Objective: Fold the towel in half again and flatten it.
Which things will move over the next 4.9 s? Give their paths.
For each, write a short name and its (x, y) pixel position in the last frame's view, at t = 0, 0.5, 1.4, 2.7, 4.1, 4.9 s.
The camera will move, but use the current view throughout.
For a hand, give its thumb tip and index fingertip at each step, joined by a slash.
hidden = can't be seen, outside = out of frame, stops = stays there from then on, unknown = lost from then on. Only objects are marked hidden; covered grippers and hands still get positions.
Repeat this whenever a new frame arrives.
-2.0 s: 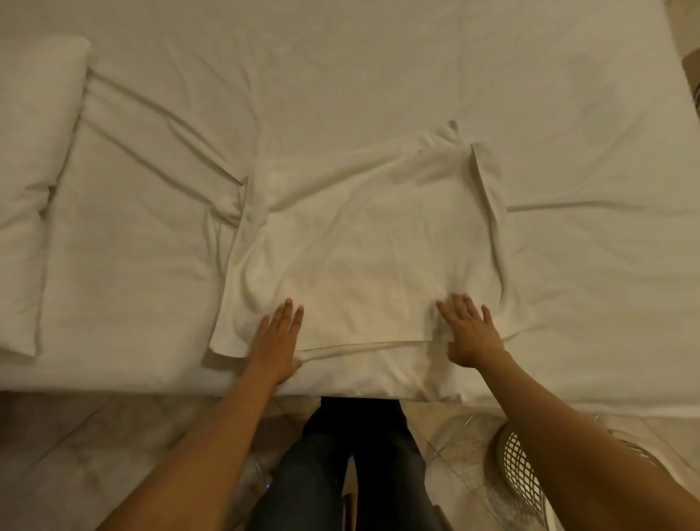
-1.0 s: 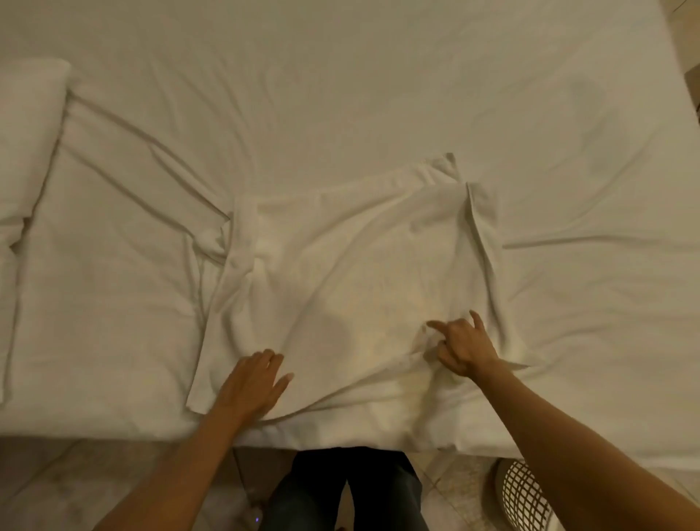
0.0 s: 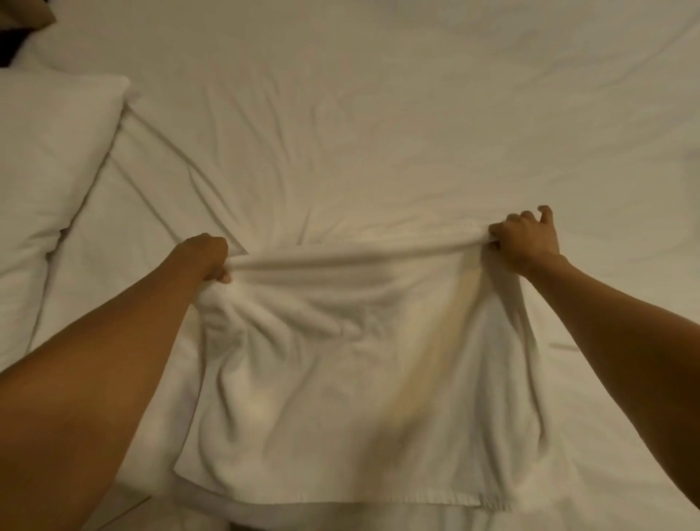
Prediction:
white towel: (366, 361) (362, 353) (362, 353) (408, 367) (443, 358) (420, 341)
left hand: (225, 281)/(215, 266) (274, 278)/(264, 251) (314, 290)/(302, 259) (480, 240)/(480, 243) (502, 220)/(514, 214) (318, 244)/(356, 235)
right hand: (497, 237)/(499, 239) (420, 255)/(420, 224) (438, 285)/(450, 259) (492, 387)/(501, 388) (585, 415)/(586, 407) (342, 476)/(362, 413)

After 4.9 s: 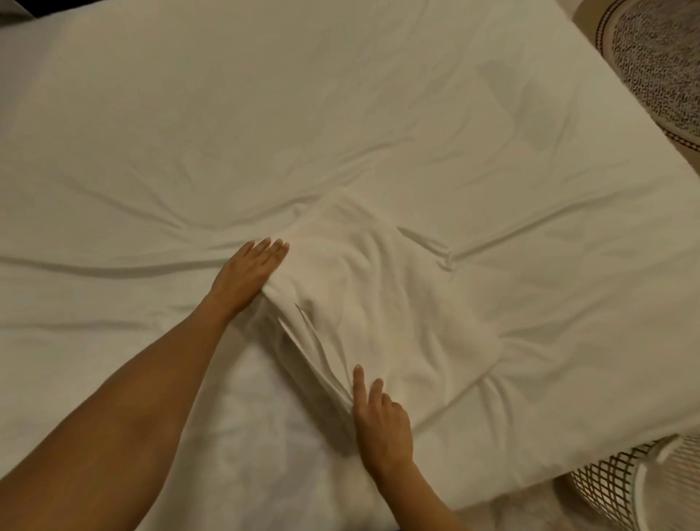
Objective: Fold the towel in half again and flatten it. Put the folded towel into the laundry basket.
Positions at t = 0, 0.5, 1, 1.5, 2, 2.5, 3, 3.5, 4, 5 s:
white towel: (377, 307) (369, 312) (362, 317) (375, 324) (371, 329) (366, 333) (385, 298) (589, 263) outside outside
left hand: (248, 276)/(276, 251) (234, 290)/(269, 262) (331, 238)/(339, 202) (360, 253)/(381, 221) (348, 243)/(352, 224) (326, 254)/(326, 247) (297, 208)/(303, 201) (447, 138)/(448, 132) outside outside
right hand: (377, 454)/(364, 393) (342, 445)/(349, 454) (424, 321)/(441, 295) (426, 310)/(449, 287) (423, 330)/(441, 319) (436, 341)/(445, 336) (513, 285)/(493, 272) outside outside outside

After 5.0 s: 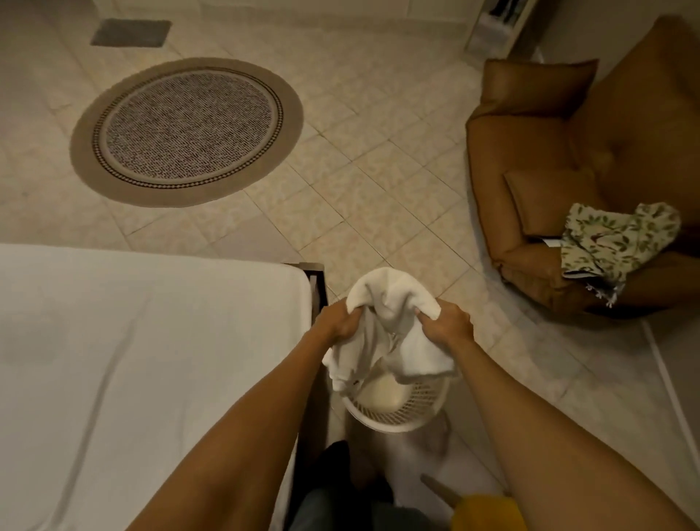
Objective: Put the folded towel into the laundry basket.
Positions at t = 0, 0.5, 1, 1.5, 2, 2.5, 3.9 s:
white towel: (388, 323) (414, 340) (421, 351) (420, 368) (413, 351) (396, 354) (385, 404)
left hand: (361, 303)/(359, 301) (403, 324)/(405, 331) (393, 318)/(420, 347) (397, 332)/(410, 364) (403, 362)/(392, 312) (381, 356)/(383, 335) (378, 385)/(371, 385)
right hand: (417, 310)/(427, 308) (425, 324)/(426, 323) (416, 372)/(418, 347) (437, 373)/(429, 346) (432, 350)/(411, 325) (417, 358)/(405, 341) (393, 391)/(394, 385)

